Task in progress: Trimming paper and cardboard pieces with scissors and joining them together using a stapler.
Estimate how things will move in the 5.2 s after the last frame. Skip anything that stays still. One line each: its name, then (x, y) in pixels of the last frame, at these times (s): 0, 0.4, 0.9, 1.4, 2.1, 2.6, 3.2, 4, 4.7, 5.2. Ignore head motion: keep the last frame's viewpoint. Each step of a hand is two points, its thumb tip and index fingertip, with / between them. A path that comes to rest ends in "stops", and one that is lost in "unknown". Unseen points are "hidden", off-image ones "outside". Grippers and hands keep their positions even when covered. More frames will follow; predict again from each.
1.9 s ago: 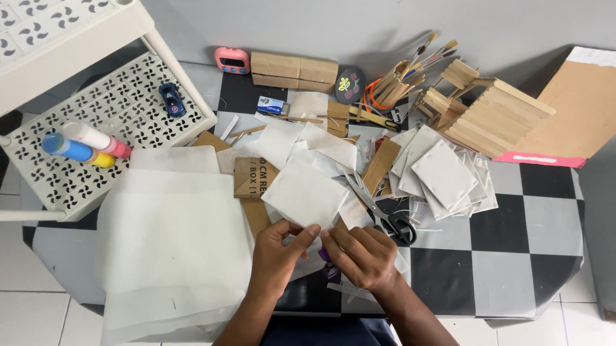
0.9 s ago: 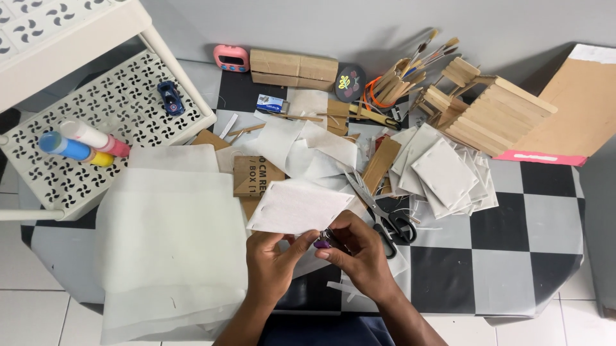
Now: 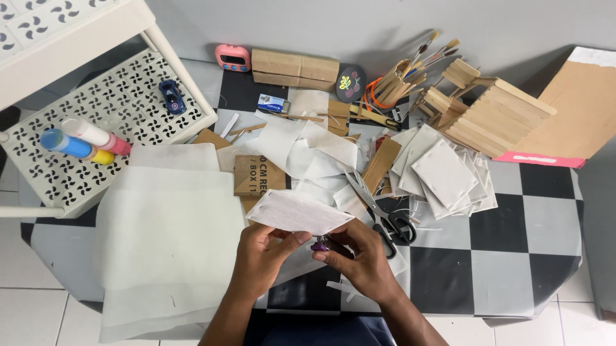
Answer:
white paper-wrapped cardboard square: (299, 212) (301, 217) (301, 215) (303, 214) (309, 213) (326, 209) (314, 188) (329, 208) (321, 209) (323, 218)
small purple stapler: (321, 244) (318, 246) (320, 248) (322, 248) (324, 244) (330, 235) (357, 224) (370, 223) (369, 237) (377, 243)
left hand: (308, 234)/(305, 227) (308, 237)/(307, 230) (308, 237)/(304, 232) (309, 238)/(305, 232) (311, 237)/(308, 228) (336, 245)/(326, 226) (302, 223)/(304, 226) (308, 236)/(312, 235) (302, 220)/(294, 213) (304, 220)/(300, 220)
right hand: (315, 255)/(320, 233) (312, 257)/(320, 248) (315, 260)/(327, 250) (316, 261)/(332, 253) (318, 256)/(326, 248) (331, 240)/(332, 232) (352, 237)/(352, 221) (345, 227)/(350, 222) (339, 233)/(353, 236) (343, 230)/(356, 228)

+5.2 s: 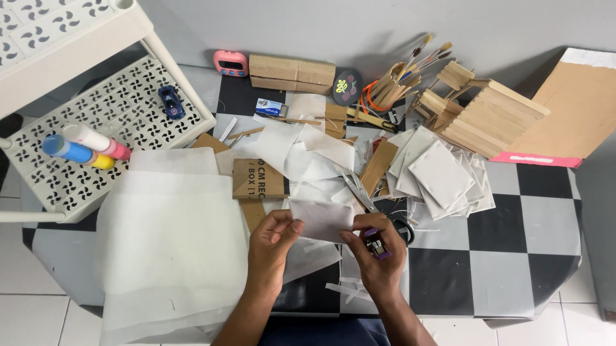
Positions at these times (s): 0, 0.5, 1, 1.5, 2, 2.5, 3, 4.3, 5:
white paper-wrapped cardboard square: (321, 220) (325, 216) (332, 237) (322, 257) (315, 259) (319, 275) (322, 273) (327, 220) (328, 215)
small purple stapler: (375, 244) (343, 275) (396, 242) (368, 246) (356, 254) (360, 279) (365, 276) (375, 251) (369, 247)
left hand: (303, 223)/(299, 222) (325, 249)/(306, 202) (319, 252)/(320, 225) (330, 250)/(325, 240) (322, 244)/(323, 238) (325, 254)/(326, 250) (324, 251)/(324, 241) (348, 266)/(341, 260) (331, 242)/(325, 229)
right hand: (341, 231)/(354, 229) (335, 249)/(337, 247) (366, 226)/(368, 218) (340, 243)/(338, 244) (328, 244)/(332, 244) (345, 266)/(331, 251) (341, 265)/(333, 256) (343, 245)/(356, 265) (341, 239)/(347, 259)

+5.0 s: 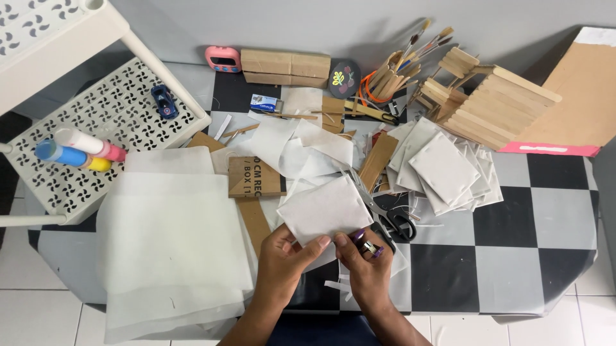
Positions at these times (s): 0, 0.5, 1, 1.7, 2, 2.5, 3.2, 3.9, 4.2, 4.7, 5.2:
white paper-wrapped cardboard square: (324, 211) (312, 203) (315, 209) (318, 207) (319, 206) (298, 198) (306, 226) stops
small purple stapler: (367, 244) (333, 235) (330, 238) (331, 227) (330, 225) (326, 220) (348, 222) (349, 225) (347, 224) (344, 230) (342, 234)
left hand: (327, 240)/(322, 226) (316, 228)/(308, 212) (319, 232)/(311, 217) (333, 238)/(320, 202) (334, 234)/(326, 214) (296, 217)/(303, 205) (291, 225)/(283, 205) (296, 231)/(295, 224) stops
right hand: (338, 236)/(344, 256) (334, 241)/(321, 222) (331, 244)/(327, 229) (332, 233)/(329, 226) (331, 229)/(330, 226) (326, 229)/(323, 221) (325, 223)/(336, 226) (327, 226)/(334, 222) (327, 226)/(332, 226) (324, 227)/(326, 230) (318, 234)/(328, 240)

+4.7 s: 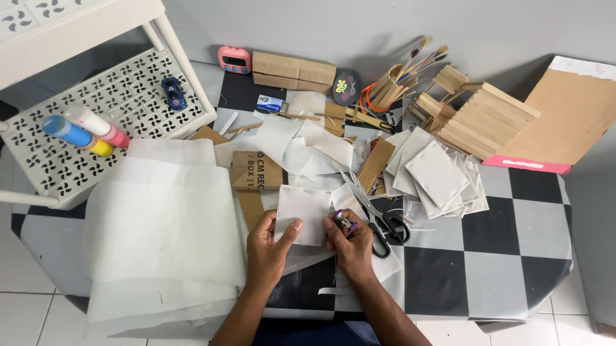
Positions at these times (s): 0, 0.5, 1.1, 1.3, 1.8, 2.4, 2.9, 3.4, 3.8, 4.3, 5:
white paper-wrapped cardboard square: (302, 215) (303, 217) (300, 221) (315, 200) (313, 176) (309, 177) (315, 183) (317, 184) (318, 186) (320, 185) (267, 172)
small purple stapler: (345, 224) (342, 228) (341, 237) (356, 223) (351, 201) (331, 205) (328, 206) (329, 207) (329, 206) (332, 209) (357, 198)
left hand: (299, 223)/(295, 215) (301, 224)/(298, 214) (293, 228)/(279, 214) (316, 231)/(307, 211) (321, 201)/(315, 197) (315, 201)/(309, 194) (314, 202)/(313, 192) (316, 202)/(314, 194) (318, 202)/(317, 193) (316, 202)/(314, 190) (268, 196)/(257, 188)
right hand: (325, 221)/(326, 225) (319, 226)/(328, 234) (316, 235)/(324, 247) (333, 218)/(336, 233) (332, 195)/(332, 206) (333, 210)/(322, 195) (330, 210)/(326, 206) (331, 212)/(324, 202) (331, 209)/(327, 206) (333, 214)/(326, 202) (358, 194)/(341, 182)

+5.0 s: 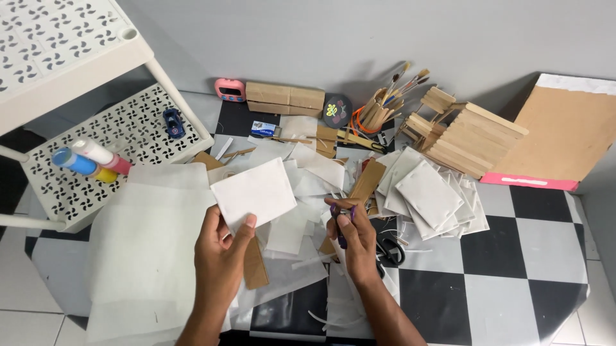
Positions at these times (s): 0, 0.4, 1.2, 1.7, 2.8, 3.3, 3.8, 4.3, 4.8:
white paper-wrapped cardboard square: (253, 195) (298, 220) stops
small purple stapler: (343, 219) (360, 204) (339, 204) (337, 204) (327, 198) (332, 186) (342, 192) (284, 183) (325, 189)
left hand: (252, 219)/(244, 211) (288, 236)/(265, 187) (224, 252)/(216, 222) (215, 279)/(209, 229) (314, 193)/(310, 193) (272, 176)/(265, 157) (334, 193)/(340, 187) (335, 193)/(333, 199) (281, 178)/(301, 170)
right hand: (342, 216)/(327, 204) (360, 206)/(358, 189) (339, 209)/(339, 191) (338, 207)/(338, 190) (320, 202)/(321, 186) (353, 188)/(355, 177) (339, 202)/(345, 185) (341, 199)/(342, 192) (342, 199)/(345, 187)

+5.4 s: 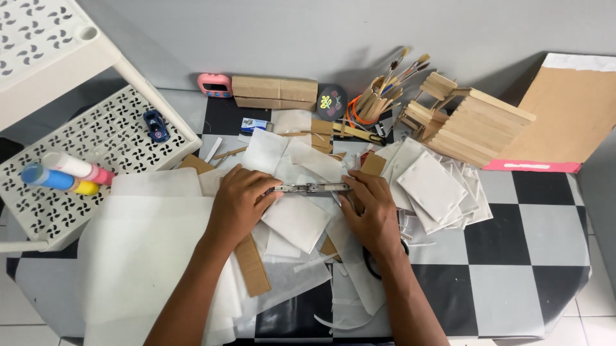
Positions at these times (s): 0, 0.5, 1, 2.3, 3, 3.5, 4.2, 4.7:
small purple stapler: (310, 188) (273, 195) (276, 194) (293, 191) (287, 191) (290, 190) (288, 191) (305, 192)
right hand: (343, 194)/(344, 177) (288, 203)/(278, 196) (287, 193)/(283, 194) (311, 190)/(312, 192) (304, 190)/(300, 191) (308, 186)/(312, 196) (309, 192)/(304, 195) (288, 149)/(281, 137)

